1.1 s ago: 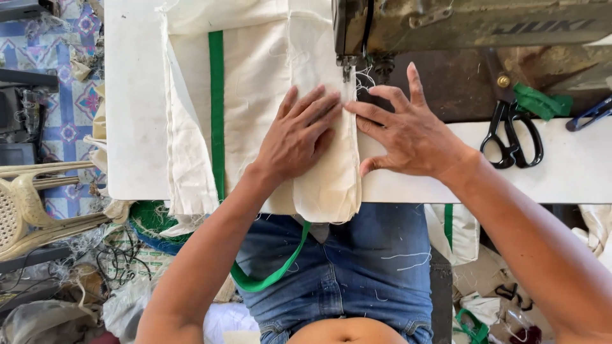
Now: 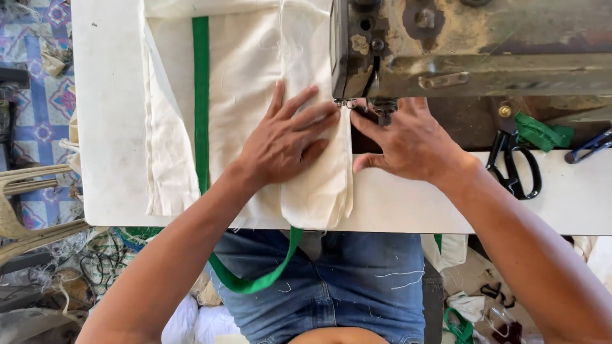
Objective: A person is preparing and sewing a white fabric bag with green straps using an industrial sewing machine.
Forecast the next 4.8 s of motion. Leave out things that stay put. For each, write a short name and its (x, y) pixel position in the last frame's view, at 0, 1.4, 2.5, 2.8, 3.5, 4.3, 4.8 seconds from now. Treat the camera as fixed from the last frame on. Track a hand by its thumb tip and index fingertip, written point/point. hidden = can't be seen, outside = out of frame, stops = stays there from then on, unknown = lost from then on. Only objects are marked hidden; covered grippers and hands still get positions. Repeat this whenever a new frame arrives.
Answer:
left hand: (324, 146)/(338, 120) (331, 160)/(339, 134) (332, 206)/(338, 201) (313, 188)/(321, 178) (312, 185)/(321, 187) (322, 198)/(330, 190) (334, 209)/(339, 207)
right hand: (358, 175)/(351, 118) (357, 236)/(349, 176) (361, 276)/(345, 209) (348, 269)/(350, 210) (354, 204)/(365, 207) (346, 268)/(348, 200) (343, 264)/(350, 203)

